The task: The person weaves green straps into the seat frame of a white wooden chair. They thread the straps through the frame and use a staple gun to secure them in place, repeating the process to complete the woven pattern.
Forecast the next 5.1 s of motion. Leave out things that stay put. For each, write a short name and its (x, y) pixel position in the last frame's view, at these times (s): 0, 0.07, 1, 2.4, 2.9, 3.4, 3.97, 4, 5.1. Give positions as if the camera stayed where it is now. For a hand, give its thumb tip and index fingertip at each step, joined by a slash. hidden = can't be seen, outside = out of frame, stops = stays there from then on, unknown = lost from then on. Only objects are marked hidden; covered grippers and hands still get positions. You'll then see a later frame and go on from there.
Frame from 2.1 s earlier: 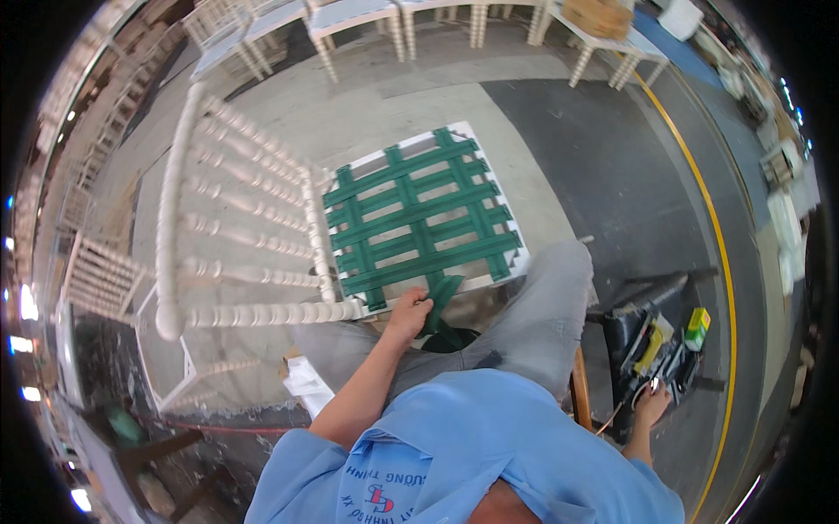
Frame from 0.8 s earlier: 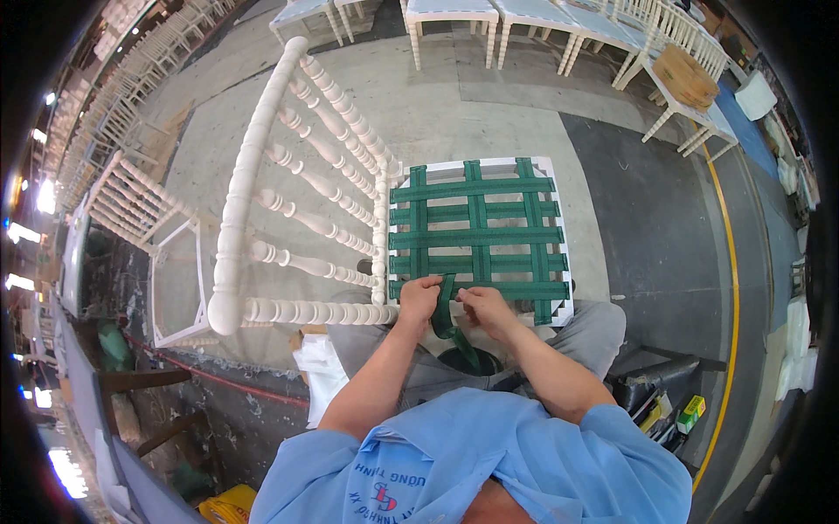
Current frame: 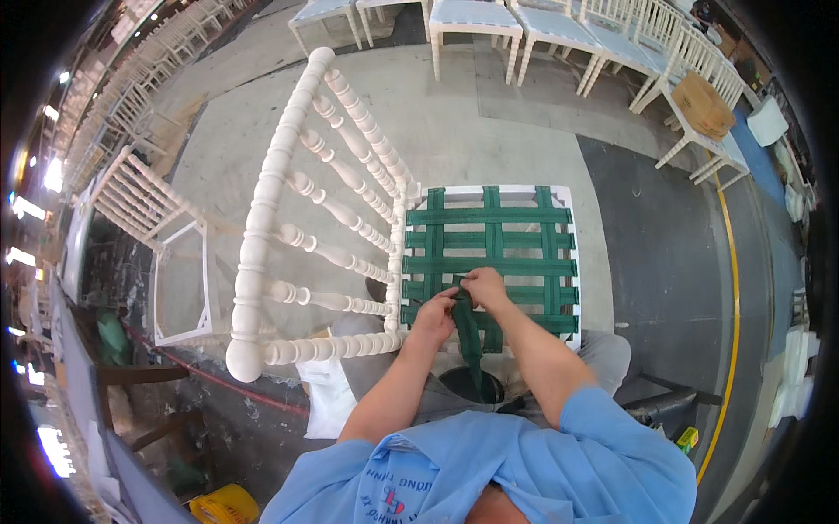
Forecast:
green webbing strap: (467, 325) (471, 322) (460, 280) (470, 277) (466, 280) (465, 273) (463, 286) stops
left hand: (455, 293)/(458, 278) (455, 297)/(458, 283) (439, 230)/(442, 223) (469, 213)/(467, 215) (462, 211)/(465, 213) (463, 215)/(463, 206) (458, 213)/(455, 200) (458, 212)/(455, 199) (463, 204)/(454, 184)
right hand: (461, 278)/(465, 285) (463, 277)/(465, 280) (465, 225)/(472, 230) (483, 215)/(487, 214) (474, 212)/(476, 203) (475, 210)/(476, 205) (463, 186)/(465, 186) (462, 187)/(464, 187) (645, 437)/(648, 442)

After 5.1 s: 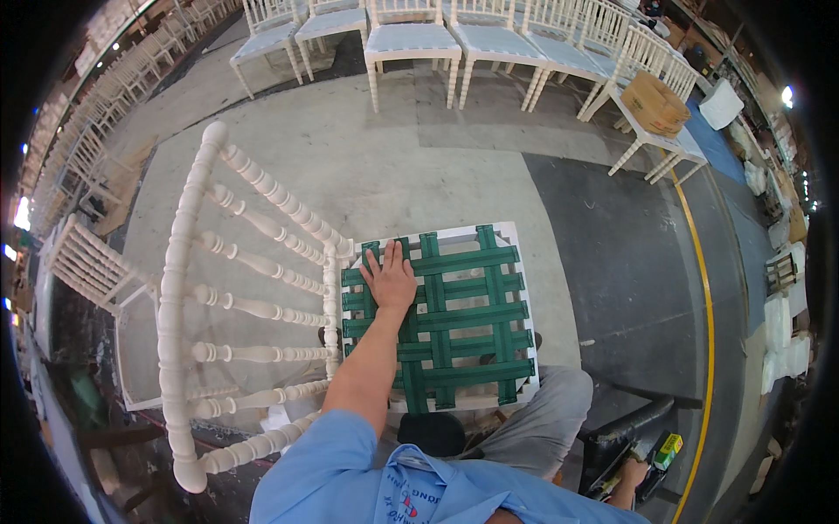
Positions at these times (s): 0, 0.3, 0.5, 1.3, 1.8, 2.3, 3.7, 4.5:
green webbing strap: (410, 347) (405, 349) (414, 346) (424, 345) (420, 348) (421, 361) (435, 354) (439, 342)
yellow pneumatic staple gun: (627, 469) (630, 461) (641, 452) (444, 250) (434, 249) (430, 254) (459, 257) hidden
left hand: (406, 260)/(396, 239) (414, 257)/(403, 236) (412, 258)/(400, 237) (415, 258)/(406, 238) (409, 257)/(402, 239) (410, 296)/(405, 278) (403, 287)/(398, 269) (440, 365)/(429, 369)
right hand: (632, 459)/(637, 461) (628, 466)/(630, 464) (632, 456)/(646, 440) (412, 227)/(420, 236) (402, 232)/(411, 240) (397, 234)/(407, 243) (429, 231)/(435, 232) (553, 353)/(557, 344)

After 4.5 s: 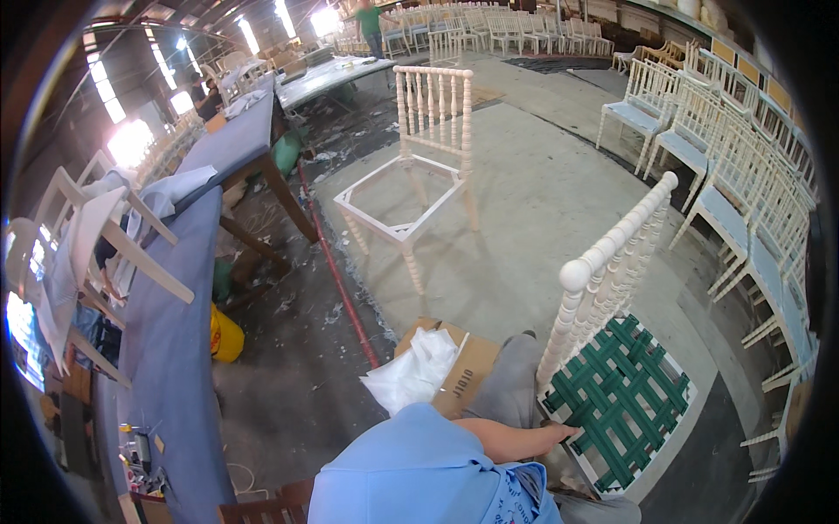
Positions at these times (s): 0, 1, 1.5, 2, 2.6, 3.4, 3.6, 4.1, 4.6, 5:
green webbing strap: (593, 413) (597, 406) (568, 437) (562, 426) (568, 411) (566, 420) (557, 422) (549, 425) (543, 426) (557, 419)
left hand: (582, 424)/(563, 422) (594, 426)/(584, 424) (539, 472)/(531, 472) (534, 457)/(527, 455) (570, 422)/(568, 435) (554, 433)/(557, 438) (549, 428)/(554, 434) (554, 416)/(564, 427) (558, 414)/(567, 422) (563, 414)/(569, 421)
right hand: (638, 481)/(638, 482) outside (576, 441)/(567, 447) (541, 439)/(538, 447) (544, 449)/(544, 453) (575, 423)/(570, 419) (573, 419)/(568, 415) (571, 423)/(567, 418) (572, 423)/(569, 418) (546, 452)/(540, 459)

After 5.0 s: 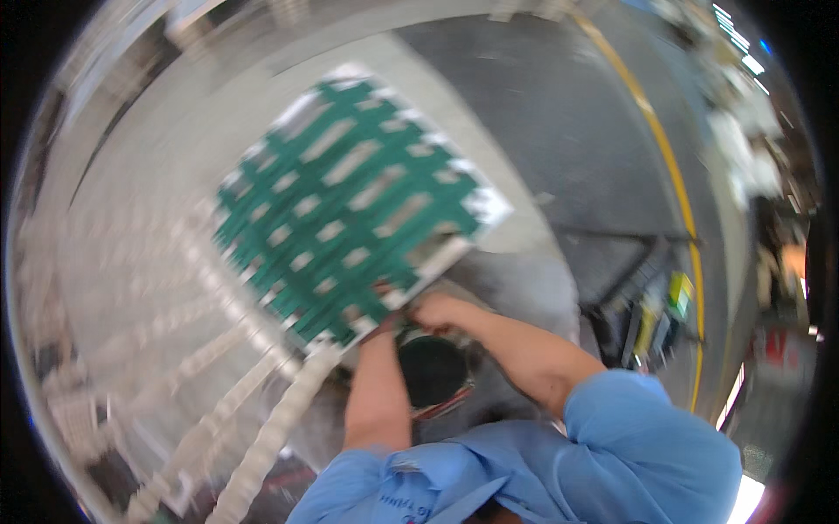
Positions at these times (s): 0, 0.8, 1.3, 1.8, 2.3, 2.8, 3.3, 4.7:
green webbing strap: (364, 299) (359, 288) (373, 275) (378, 272) (377, 271) (385, 282) (387, 332) (372, 325)
yellow pneumatic staple gun: (644, 327) (642, 309) (564, 348) (413, 346) (404, 355) (452, 368) (472, 364) (395, 393)
left hand: (358, 286)/(369, 280) (350, 281)/(356, 277) (351, 272)/(358, 268) (351, 273)/(359, 269) (352, 272)/(360, 267) (392, 287)/(407, 293) (390, 339)/(398, 335) (342, 286)/(354, 287)
right hand: (410, 323)/(419, 326) (639, 314)/(641, 299) (560, 318)/(556, 296) (390, 329)/(406, 321) (385, 342)/(399, 326) (427, 329)/(434, 319) (438, 322)/(441, 312) (387, 347)/(401, 328)

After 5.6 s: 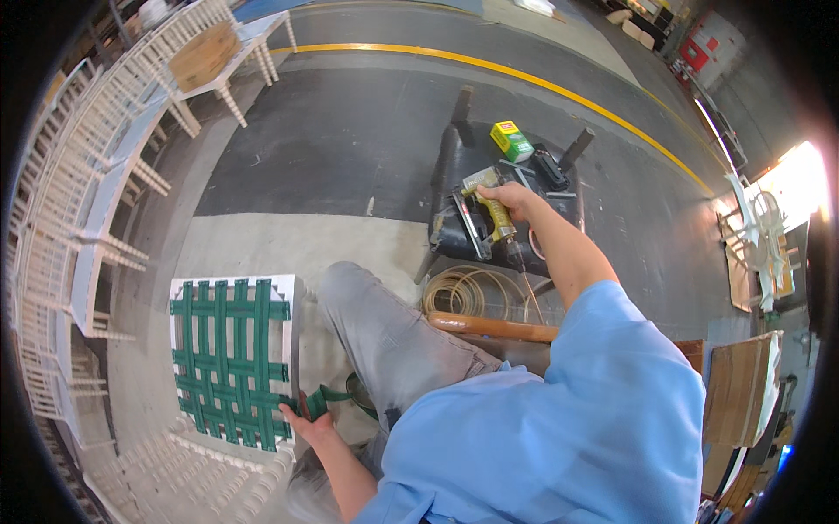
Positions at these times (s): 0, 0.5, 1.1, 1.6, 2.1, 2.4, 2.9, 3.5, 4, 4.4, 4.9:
green webbing strap: (316, 402) (339, 418) (303, 447) (305, 452) (310, 393) (315, 405) (319, 416) (302, 360) (313, 350) (315, 365) (285, 366)
yellow pneumatic staple gun: (488, 210) (474, 192) stops
red-and-white handled scissors: (536, 236) (549, 226) (308, 379) (299, 407) (439, 216) (528, 212) (517, 210) (497, 206) hidden hidden hidden
left hand: (274, 401)/(283, 394) (298, 413)/(307, 409) (272, 435)/(280, 430) (272, 440)/(277, 435) (312, 403)/(306, 399) (313, 413)/(306, 406) (299, 414)/(302, 403) (287, 357)/(288, 344) (283, 359)/(282, 355) (367, 397)/(362, 390) (241, 362)/(245, 350)
right hand: (475, 186)/(479, 195) (544, 220)/(553, 202) (341, 374)/(310, 359) (318, 389)/(301, 391) (439, 221)/(455, 195) (531, 223)/(538, 205) (449, 201)/(446, 183) (259, 341)/(260, 339) (275, 349)/(276, 346) (275, 342)/(270, 338) (237, 335)/(232, 330)

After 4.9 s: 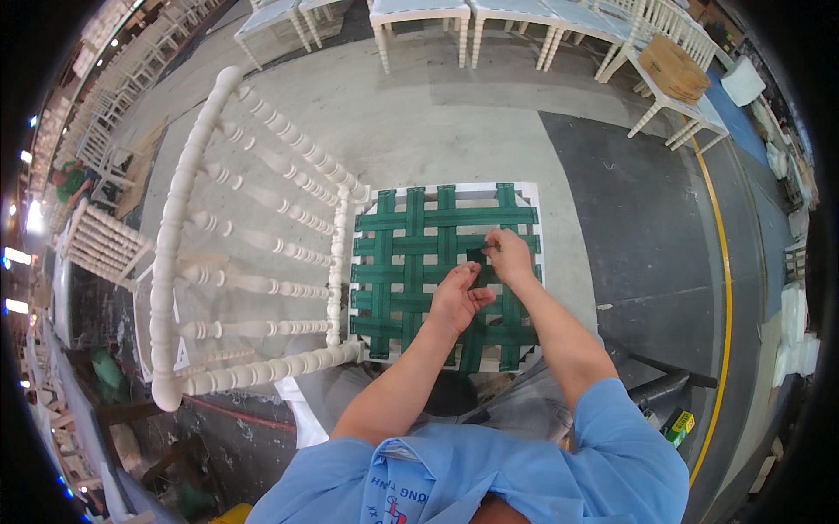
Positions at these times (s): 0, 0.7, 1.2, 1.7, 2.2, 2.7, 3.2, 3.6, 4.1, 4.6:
green webbing strap: (475, 314) (471, 308) (475, 317) (465, 324) (473, 297) (478, 281) (477, 280) (473, 280) (471, 286) (470, 290)
left hand: (467, 268)/(475, 263) (455, 235)/(463, 225) (467, 232)/(474, 222) (455, 330)/(456, 335) (460, 274)/(456, 260) (475, 211)/(472, 209) (470, 211)/(469, 216) (466, 213)/(461, 204) (474, 220)/(471, 196) (476, 215)/(469, 191)
right hand: (486, 247)/(489, 239) (469, 233)/(477, 236) (474, 226)/(484, 229) (473, 220)/(472, 226) (488, 206)/(488, 207) (486, 219)/(485, 218) (484, 218)/(483, 210) (481, 205)/(481, 203) (472, 189)/(475, 189) (587, 226)/(584, 224)

